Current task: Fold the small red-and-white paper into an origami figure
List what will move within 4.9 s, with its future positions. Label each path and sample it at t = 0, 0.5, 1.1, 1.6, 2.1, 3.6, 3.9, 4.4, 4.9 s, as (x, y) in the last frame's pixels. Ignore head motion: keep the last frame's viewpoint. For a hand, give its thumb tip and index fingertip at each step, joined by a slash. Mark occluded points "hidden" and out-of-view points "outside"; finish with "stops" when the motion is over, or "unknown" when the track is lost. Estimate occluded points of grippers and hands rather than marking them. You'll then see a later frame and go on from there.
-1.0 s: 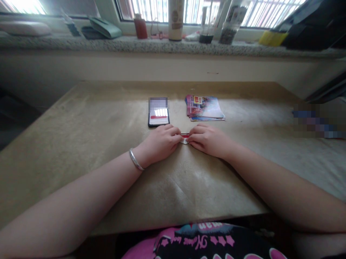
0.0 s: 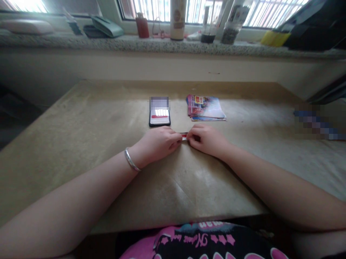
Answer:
left hand: (179, 142)/(178, 143) (184, 138)/(179, 139) (181, 140)/(179, 141) (179, 142)/(187, 140) (181, 142)/(185, 139) stops

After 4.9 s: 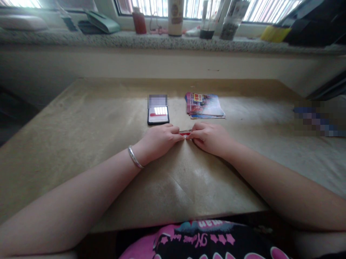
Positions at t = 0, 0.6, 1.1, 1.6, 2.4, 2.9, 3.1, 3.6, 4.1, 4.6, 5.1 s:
left hand: (181, 139)/(183, 139) (178, 140)/(179, 140) (174, 139)/(175, 141) (177, 142)/(181, 140) (176, 140)/(174, 144) (174, 138)/(175, 140) (175, 136)/(180, 131) (180, 136)/(182, 134) (183, 137)/(182, 137) (177, 135)/(183, 130) (180, 136)/(182, 133)
right hand: (193, 138)/(188, 139) (194, 137)/(190, 140) (194, 137)/(190, 140) (197, 138)/(192, 141) (201, 138)/(196, 141) (200, 137)/(196, 140) (194, 137)/(193, 136) (190, 138)/(188, 136) (189, 135)/(188, 136) (190, 131)/(188, 133) (188, 130)/(186, 131)

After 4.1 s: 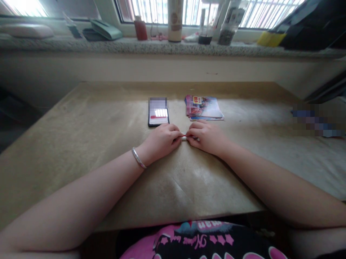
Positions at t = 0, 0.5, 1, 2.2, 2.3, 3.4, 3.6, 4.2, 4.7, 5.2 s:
left hand: (182, 139)/(182, 139) (177, 137)/(183, 131) (179, 137)/(182, 135) (179, 136)/(179, 136) (179, 136)/(179, 135) (182, 138)/(180, 139) (181, 137)/(177, 140) stops
right hand: (189, 137)/(187, 138) (189, 132)/(187, 134) (187, 132)/(186, 133) (187, 134)/(188, 135) (186, 134)/(186, 134) (186, 138)/(187, 138) (186, 138)/(186, 138) (191, 138)/(192, 138) (196, 137)/(196, 139) (201, 138)/(202, 139)

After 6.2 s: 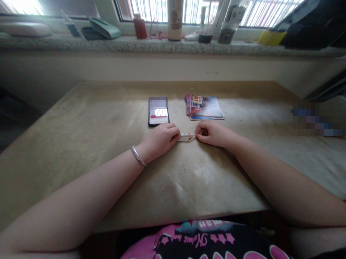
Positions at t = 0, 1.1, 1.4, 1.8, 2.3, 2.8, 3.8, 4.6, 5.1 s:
left hand: (178, 136)/(177, 139) (180, 130)/(184, 134) (182, 135)/(185, 135) (180, 135)/(184, 135) (180, 136)/(184, 135) (181, 137)/(185, 136) (180, 140)/(186, 139) (182, 144)/(185, 140) (182, 145)/(183, 139)
right hand: (198, 137)/(198, 138) (190, 132)/(189, 134) (190, 131)/(189, 132) (190, 132)/(188, 134) (187, 133)/(188, 136) (188, 138)/(188, 139) (193, 138)/(189, 139) (192, 136)/(188, 135) (191, 141)/(189, 141)

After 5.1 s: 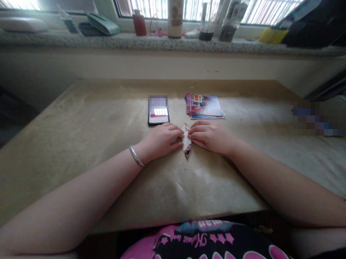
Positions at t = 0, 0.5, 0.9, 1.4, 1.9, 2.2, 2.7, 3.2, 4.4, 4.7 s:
left hand: (183, 144)/(184, 138) (182, 143)/(184, 140) (182, 142)/(183, 141) (183, 142)/(181, 142) (185, 139)/(179, 140) (185, 138)/(179, 140) (183, 139)/(181, 137) (183, 137)/(180, 138) (182, 136)/(178, 135) (179, 138)/(181, 138)
right hand: (191, 140)/(189, 140) (191, 143)/(191, 145) (194, 141)/(191, 143) (193, 140)/(191, 143) (192, 140)/(192, 140) (193, 139)/(191, 140) (191, 138)/(191, 139) (190, 138)/(188, 139) (188, 132)/(194, 136) (187, 132)/(192, 135)

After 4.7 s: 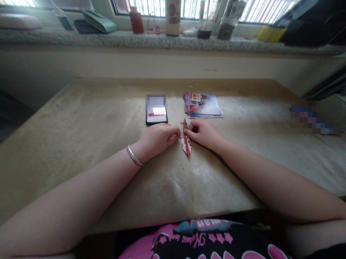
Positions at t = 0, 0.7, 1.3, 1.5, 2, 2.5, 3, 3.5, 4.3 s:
left hand: (177, 137)/(179, 137) (175, 139)/(181, 139) (177, 139)/(183, 137) (177, 139)/(183, 136) (176, 140)/(186, 136) (175, 139)/(186, 138) (174, 141)/(187, 137) (176, 142)/(187, 138) (182, 140)/(183, 136)
right hand: (185, 131)/(190, 134) (184, 130)/(185, 133) (186, 132)/(186, 130) (188, 134)/(188, 136) (189, 137)/(187, 138) (193, 135)/(187, 139) (195, 134)/(189, 138) (196, 132)/(188, 135) (187, 138)/(186, 139)

